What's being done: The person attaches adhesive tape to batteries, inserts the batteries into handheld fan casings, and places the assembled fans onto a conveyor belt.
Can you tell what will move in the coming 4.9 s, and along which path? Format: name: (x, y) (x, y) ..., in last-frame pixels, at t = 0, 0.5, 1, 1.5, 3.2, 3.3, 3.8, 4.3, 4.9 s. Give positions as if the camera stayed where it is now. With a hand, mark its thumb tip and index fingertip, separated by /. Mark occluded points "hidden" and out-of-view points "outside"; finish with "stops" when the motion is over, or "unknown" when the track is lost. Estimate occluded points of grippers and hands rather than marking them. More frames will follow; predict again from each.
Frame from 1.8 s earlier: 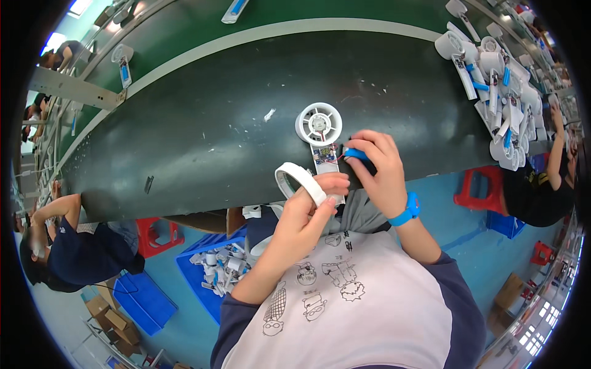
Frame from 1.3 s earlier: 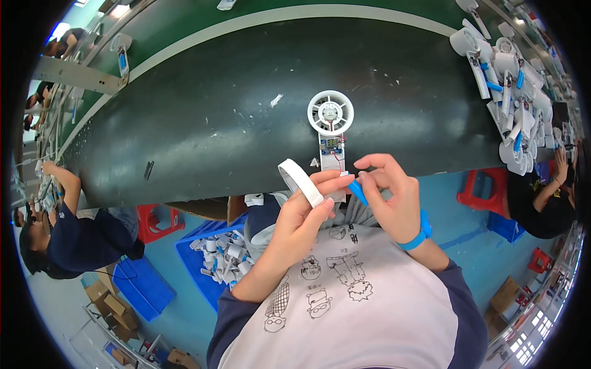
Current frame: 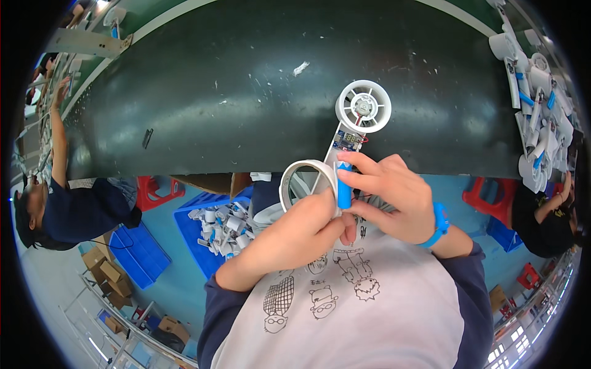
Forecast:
white tape roll: (308, 188) (314, 207) (320, 200) (322, 202) (346, 187) (327, 181) (306, 133) (315, 166) (323, 174)
white handheld fan casing: (353, 132) (366, 134) (366, 135) (374, 139) outside stops
white handheld fan casing: hidden hidden hidden hidden hidden outside (382, 90) (368, 123) (366, 133)
blue cylindrical battery: (344, 185) (372, 177) (365, 179) (372, 178) outside stops
blue cylindrical battery: hidden hidden hidden hidden hidden hidden hidden (421, 157) (375, 200)
left hand: (340, 224)/(355, 214) (334, 235)/(357, 210) (338, 227)/(364, 207) (340, 226)/(365, 205) (356, 241)/(360, 245) (343, 234)/(345, 238) (335, 160)/(354, 121) (350, 194)/(373, 167) (344, 205)/(371, 181)
right hand: (356, 210)/(344, 177) (366, 204)/(379, 161) (378, 202)/(369, 176) (371, 175)/(382, 133) outside outside (387, 115)/(401, 86) (404, 159)/(409, 153) (375, 210)/(374, 164)

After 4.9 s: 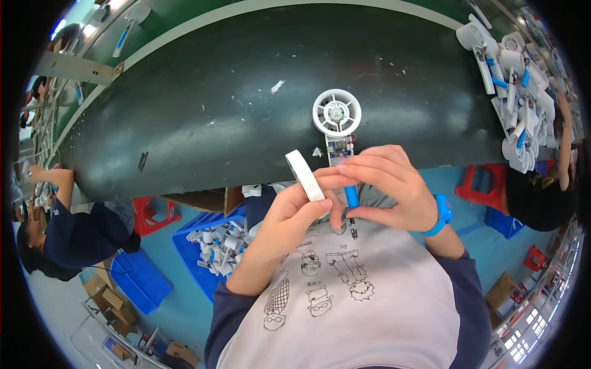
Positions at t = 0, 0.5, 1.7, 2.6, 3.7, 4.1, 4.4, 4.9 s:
white tape roll: (305, 178) (308, 199) (323, 211) (322, 206) (350, 198) (355, 211) (365, 208) (318, 177)
white handheld fan casing: (339, 137) (340, 138) (349, 146) (350, 148) outside stops
white handheld fan casing: (489, 12) (489, 12) (489, 12) (489, 12) (489, 12) (489, 12) (489, 12) outside
blue cylindrical battery: (351, 194) (332, 188) (366, 178) (352, 183) outside stops
left hand: (327, 205)/(350, 180) (336, 233)/(345, 224) (334, 240)/(355, 218) (338, 232)/(352, 228) (339, 237)/(364, 223) (354, 258)/(378, 246) (359, 255)/(394, 242) (334, 220)/(349, 216)
right hand: (358, 208)/(350, 164) (343, 219)/(332, 173) (365, 200)/(377, 158) (356, 186)/(364, 144) (319, 115)/(301, 131) (338, 129)/(319, 149) (330, 109)/(317, 137) outside

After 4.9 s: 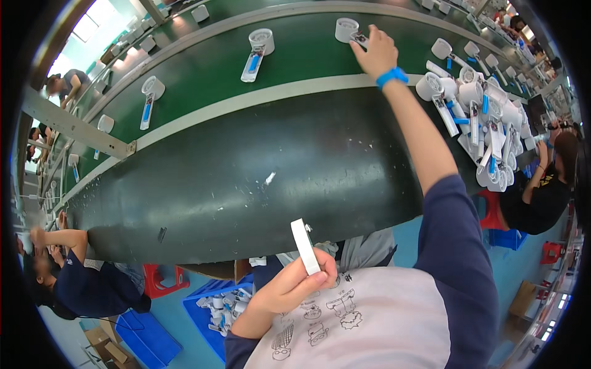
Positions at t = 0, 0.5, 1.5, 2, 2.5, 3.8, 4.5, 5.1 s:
white tape roll: (306, 247) (277, 212) (287, 246) (280, 254) (290, 264) (299, 267) (293, 267) (303, 273)
white handheld fan casing: (356, 36) (308, 176) (292, 221) (283, 227) (286, 222) (301, 220) (294, 98) (253, 69)
blue cylindrical battery: hidden hidden (318, 245) (302, 261) (293, 255) (312, 247) (301, 114) (253, 71)
left hand: (321, 277)/(333, 273) (300, 224)/(309, 206) (307, 261)/(321, 239) (288, 266)/(308, 250) (314, 282)/(321, 279) (319, 283)/(331, 276) (313, 283)/(328, 274) (309, 277)/(334, 277)
right hand: (353, 47)/(364, 37) (336, 192)/(334, 164) (331, 229)/(322, 215) (326, 260)/(312, 231) (315, 278)/(302, 237) (334, 259)/(321, 239) (296, 109)/(299, 95) (278, 231)/(257, 222)

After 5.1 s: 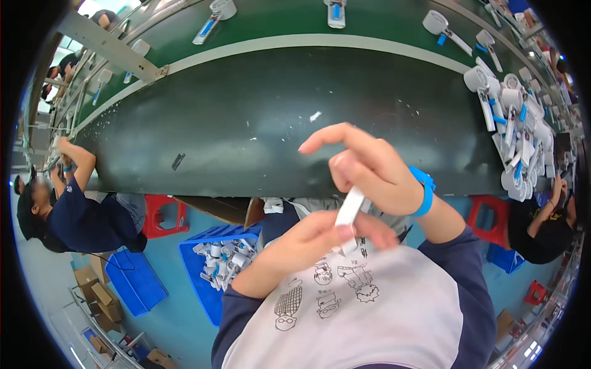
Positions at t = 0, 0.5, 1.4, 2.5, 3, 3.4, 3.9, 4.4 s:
white tape roll: (349, 217) (359, 218) (337, 191) (321, 194) (323, 198) (327, 208) (327, 207) (326, 218)
white handheld fan casing: (445, 30) (445, 30) (432, 26) (369, 144) (368, 151) (366, 152) (364, 157) (368, 163)
blue cylindrical battery: (441, 40) (441, 40) (441, 40) (373, 180) (370, 184) (374, 186) (363, 184) (385, 178)
left hand: (355, 222)/(379, 229) (357, 283)/(388, 260) (353, 227)/(359, 231) (347, 212)/(366, 195) (348, 216)/(365, 205) (346, 237)/(365, 229) (348, 237)/(365, 231) (344, 241)/(363, 227)
right hand: (334, 163)/(307, 153) (341, 140)/(313, 145) (440, 37)/(446, 28) (377, 200)/(372, 191) (382, 225)/(375, 206) (376, 223)/(369, 180) (361, 227)/(354, 192) (377, 207)/(394, 173)

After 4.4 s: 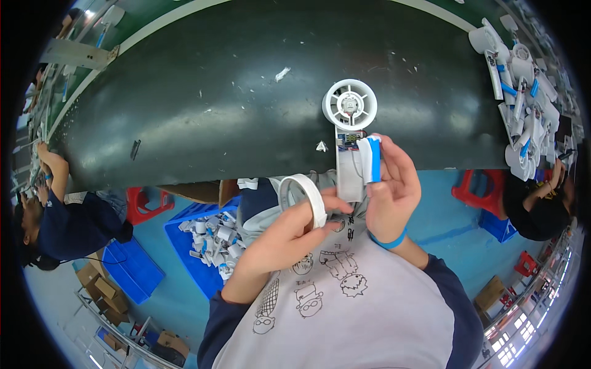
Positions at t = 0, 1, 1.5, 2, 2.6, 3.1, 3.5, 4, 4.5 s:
white tape roll: (302, 200) (314, 200) (308, 202) (298, 185) (350, 182) (328, 169) (264, 181) (259, 187) (294, 169)
white handheld fan casing: (350, 134) (350, 146) outside outside stops
white handheld fan casing: outside outside outside outside outside outside outside (362, 63) (368, 103)
blue cylindrical battery: (374, 161) (354, 184) outside outside outside outside outside outside hidden
blue cylindrical battery: outside outside outside outside outside outside outside outside (392, 138)
left hand: (325, 227)/(347, 209) (331, 231)/(356, 222) (331, 233)/(351, 225) (320, 209)/(342, 195) (341, 237)/(377, 208) (353, 221)/(350, 236) (293, 215)/(299, 225) (282, 210)/(298, 218) (319, 165)/(343, 159)
right hand: (364, 186)/(385, 143) (353, 182)/(359, 143) outside (282, 131)/(258, 147) (301, 92)/(284, 107) (292, 78)/(274, 97) outside (383, 114)/(390, 60) (364, 175)/(352, 164)

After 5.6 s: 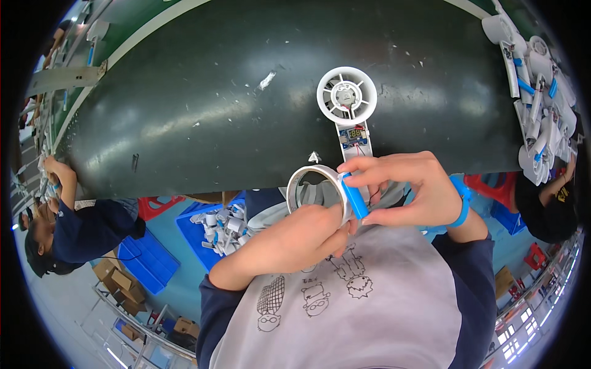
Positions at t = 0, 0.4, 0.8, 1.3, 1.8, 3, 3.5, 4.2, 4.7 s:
white tape roll: (319, 196) (306, 201) (302, 216) (300, 223) (294, 213) (301, 178) (324, 201) (343, 206) (343, 201)
white handheld fan casing: (352, 125) (349, 138) (351, 159) (344, 166) (335, 174) (388, 188) (397, 167) (403, 163) (405, 158)
blue cylindrical battery: (354, 196) (300, 224) (287, 269) (256, 288) (263, 300) (396, 252) (413, 239) (428, 232) (423, 220)
left hand: (345, 232)/(347, 226) (338, 228)/(340, 221) (333, 242)/(333, 230) (332, 255)/(326, 245) (332, 240)/(322, 233) (316, 219)/(349, 208) (349, 225)/(372, 220) (366, 226)/(389, 227) (365, 220)/(388, 218)
right hand: (372, 219)/(353, 190) (344, 225)/(353, 197) (332, 239)/(367, 213) (339, 247)/(348, 212) (335, 237)/(369, 221) (411, 234)/(435, 189) (399, 233)/(427, 196) (399, 222)/(414, 218) (404, 213)/(403, 191)

